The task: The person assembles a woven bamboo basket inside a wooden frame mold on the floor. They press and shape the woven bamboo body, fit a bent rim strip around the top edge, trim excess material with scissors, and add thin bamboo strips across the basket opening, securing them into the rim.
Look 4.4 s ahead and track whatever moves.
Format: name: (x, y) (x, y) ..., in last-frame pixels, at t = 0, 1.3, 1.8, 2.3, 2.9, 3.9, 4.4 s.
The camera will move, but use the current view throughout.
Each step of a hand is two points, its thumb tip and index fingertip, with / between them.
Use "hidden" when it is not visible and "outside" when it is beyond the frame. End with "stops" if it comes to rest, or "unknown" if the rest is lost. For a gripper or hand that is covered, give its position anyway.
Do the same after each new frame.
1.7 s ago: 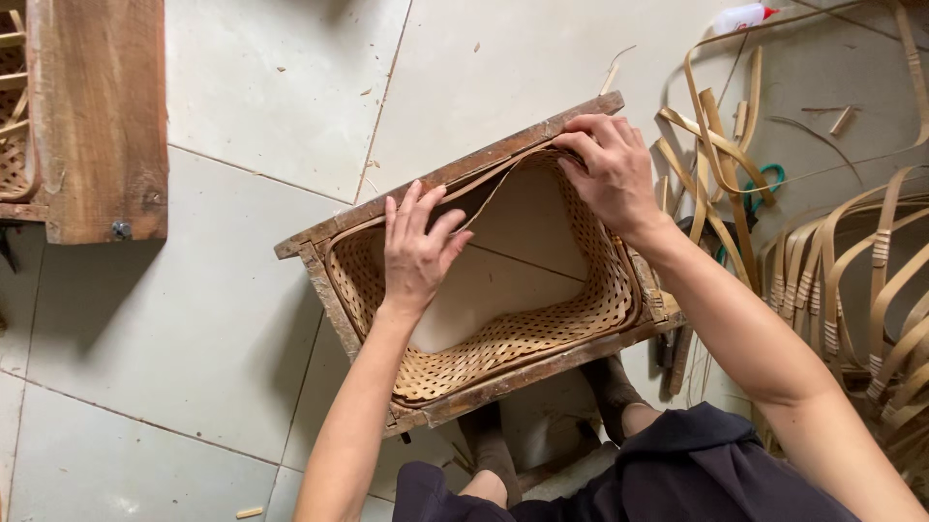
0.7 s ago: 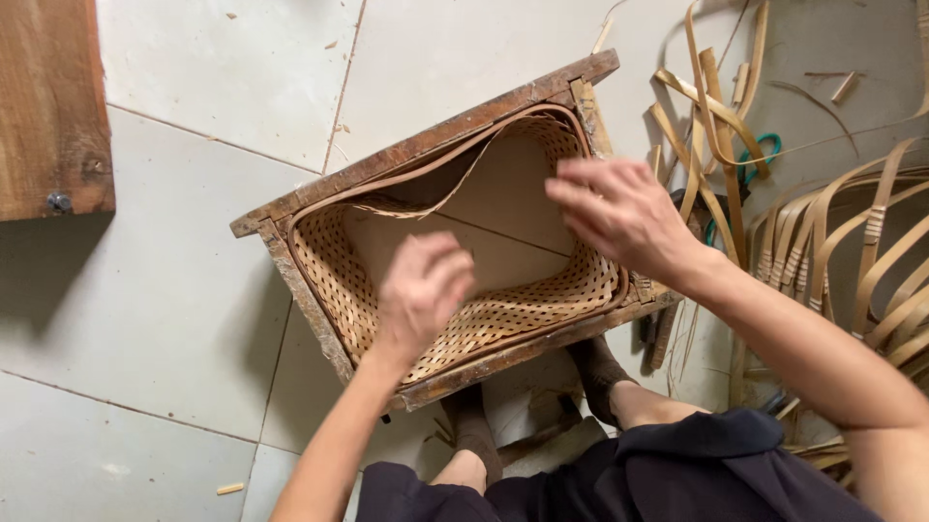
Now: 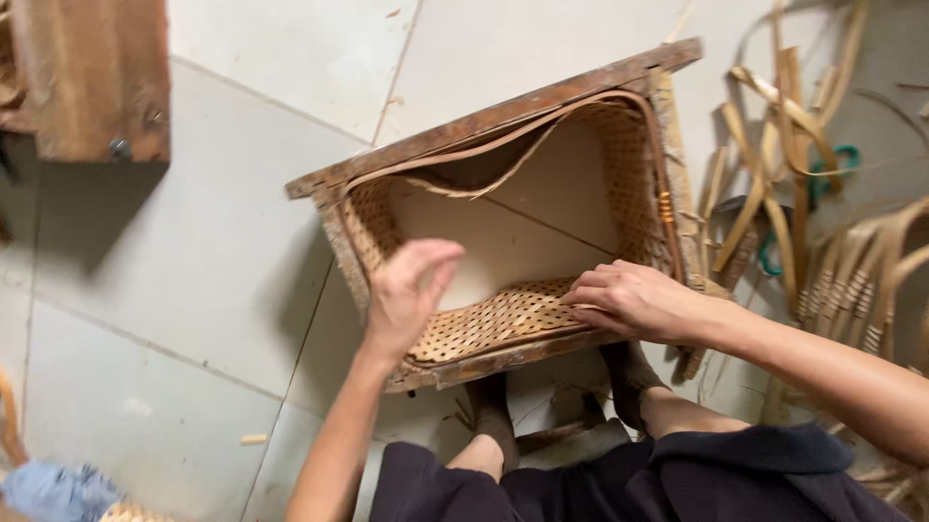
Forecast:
woven bamboo basket body: (508, 307) (477, 288) (492, 288) (490, 291) (490, 301) (534, 297) (527, 297)
left hand: (453, 270)/(457, 254) (416, 331)/(427, 318) (434, 335)/(440, 320) (429, 335)/(440, 322) (426, 336)/(434, 326) (526, 146)/(491, 76) (530, 142)/(487, 92)
right hand: (579, 318)/(571, 302) (548, 318)/(522, 298) (558, 320)/(528, 294) (558, 306)/(542, 287) (559, 314)/(530, 299) (494, 188)/(496, 182) (503, 215)/(494, 207)

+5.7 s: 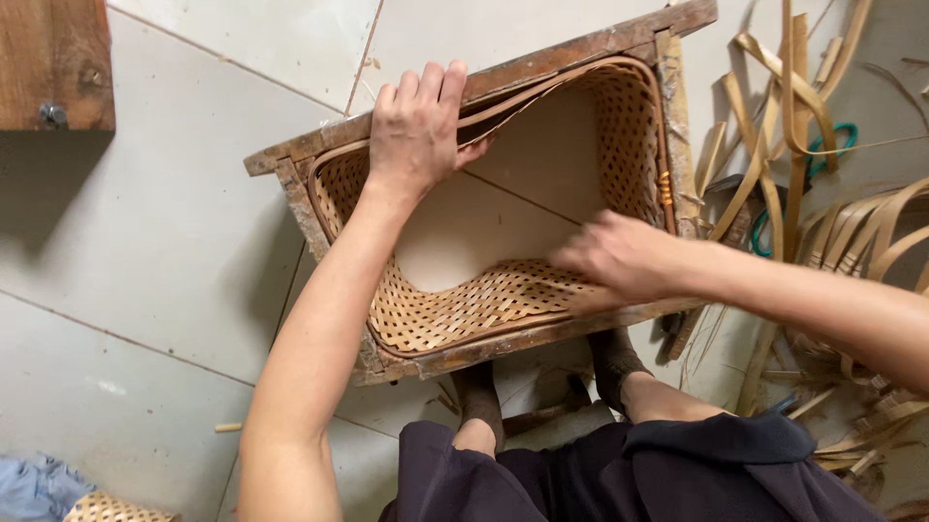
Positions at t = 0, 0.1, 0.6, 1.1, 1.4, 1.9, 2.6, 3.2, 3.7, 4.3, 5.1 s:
woven bamboo basket body: (493, 297) (495, 291) (499, 274) (489, 285) (494, 284) (491, 281) (481, 303) (501, 287) (498, 294) (520, 286) (498, 332)
long bent bamboo rim strip: (788, 80) (788, 80) (788, 80) (788, 80) (788, 80) (788, 80) (788, 80) (788, 80) (788, 80) (811, 29) (363, 258)
left hand: (493, 144)/(449, 65) (482, 124)/(449, 72) (432, 83)/(449, 72) (460, 110)/(445, 77) (439, 91)/(444, 75) (437, 88)/(440, 80) (430, 93)/(435, 81) (442, 99)/(442, 82) (470, 132)/(446, 76) (536, 304)/(535, 293) (570, 248)/(595, 218)
right hand: (573, 312)/(557, 256) (511, 239)/(491, 200) (438, 386)/(386, 319) (501, 119)/(483, 104) (483, 118)/(487, 100) (479, 170)/(471, 164) (482, 306)/(470, 281) (635, 101)/(613, 62) (641, 115)/(640, 61) (767, 106)/(800, 72) (908, 143)/(849, 153)

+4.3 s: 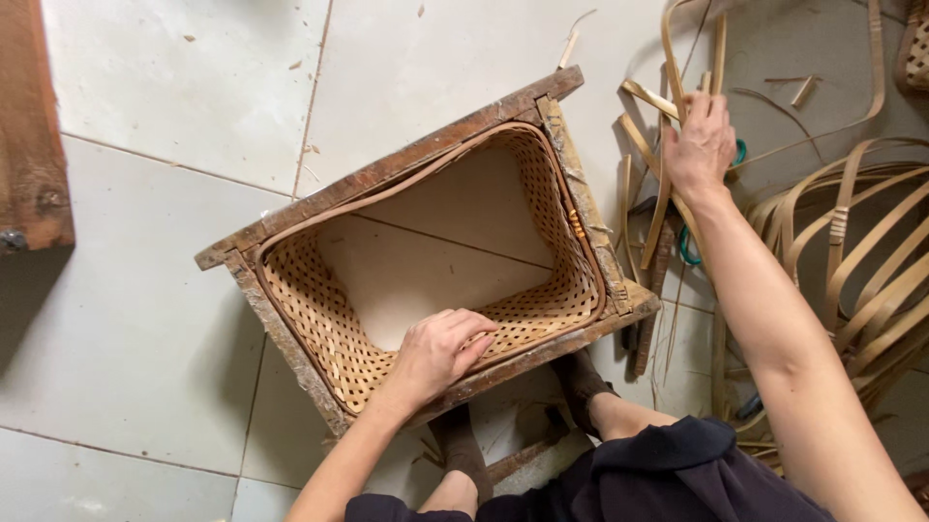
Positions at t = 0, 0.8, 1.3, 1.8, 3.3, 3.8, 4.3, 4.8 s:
woven bamboo basket body: (457, 326) (401, 373) stops
long bent bamboo rim strip: (676, 65) (285, 332) (354, 214) (348, 195) (393, 183) (416, 181) (425, 333) (417, 331)
left hand: (490, 340)/(488, 330) (509, 283)/(523, 252) (516, 313)/(516, 300) (485, 320)/(493, 307) (399, 201)/(404, 202) (391, 208)/(397, 212) (384, 332)/(379, 327) (387, 326)/(382, 321)
right hand: (671, 129)/(689, 98) (758, 151)/(719, 165) (486, 165)/(481, 152) (448, 153)/(447, 146) (549, 193)/(539, 181) (524, 224)/(504, 190) (462, 314)/(465, 314) (449, 321)/(445, 310)

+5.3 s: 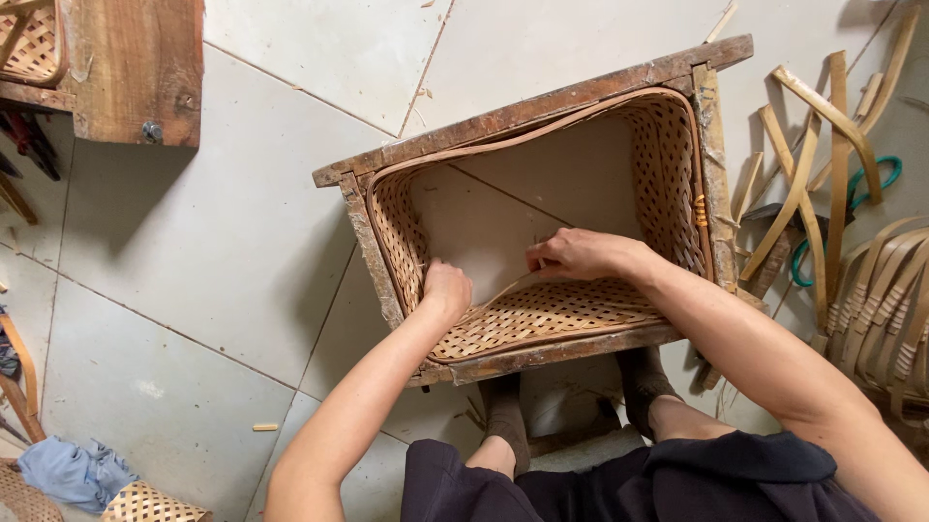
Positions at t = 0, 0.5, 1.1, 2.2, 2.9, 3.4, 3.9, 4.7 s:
knife with long wooden handle: hidden hidden (690, 434) (697, 488) outside (526, 415) (506, 464) (381, 293)
left hand: (461, 287)/(454, 290) (464, 303)/(459, 307) (405, 391)/(406, 360) (421, 409)/(421, 383) (432, 403)/(434, 377) (429, 399)/(433, 374) (430, 395)/(435, 369) (422, 355)/(378, 320)
right hand: (535, 276)/(535, 269) (558, 305)/(552, 307) (798, 272)/(798, 270) (653, 454)/(666, 445) outside/(517, 465) (459, 395)/(445, 360) (456, 421)/(442, 378) (408, 340)/(410, 328)

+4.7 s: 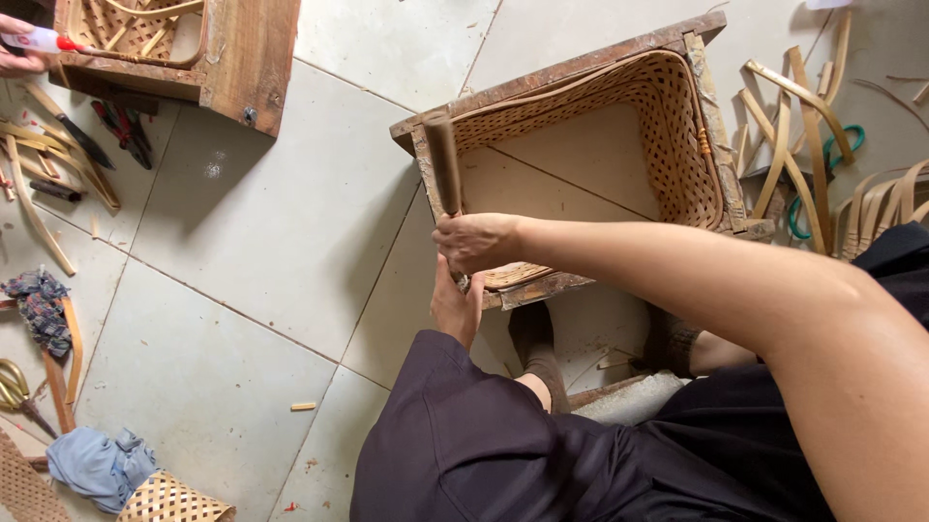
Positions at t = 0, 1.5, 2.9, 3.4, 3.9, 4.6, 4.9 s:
knife with long wooden handle: (450, 196) (384, 250) (780, 62) (762, 92) (839, 70) (842, 57) (831, 60)
left hand: (476, 272)/(436, 245) (472, 264)/(436, 247) (565, 96)/(577, 66) (621, 74)/(657, 35) (592, 73)/(609, 58) (594, 75)/(610, 62) (596, 77)/(593, 68)
right hand: (465, 254)/(468, 241) (443, 254)/(444, 246) (716, 45)/(728, 50) (700, 82)/(672, 39) (712, 57)/(734, 47) (707, 55)/(725, 57) (714, 56)/(723, 65)

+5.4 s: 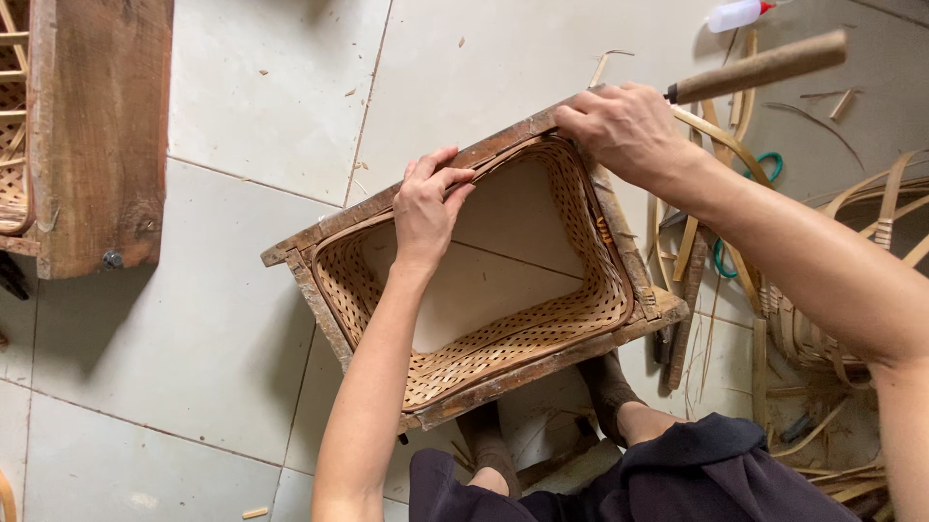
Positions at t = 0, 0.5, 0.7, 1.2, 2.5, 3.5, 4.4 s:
knife with long wooden handle: (690, 90) (661, 50) (660, 65) (642, 38) (751, 315) (732, 369) (714, 416)
left hand: (470, 187)/(467, 174) (469, 187)/(463, 176) (465, 192)/(463, 179) (460, 193)/(453, 178) (556, 353)/(562, 328) (543, 402)/(518, 346) (512, 419)/(498, 382)
right hand: (570, 117)/(579, 116) (550, 125)/(573, 111) (547, 121)/(578, 114) (549, 125)/(554, 108) (652, 268)/(657, 256) (722, 324)/(719, 328) (695, 395)/(692, 379)

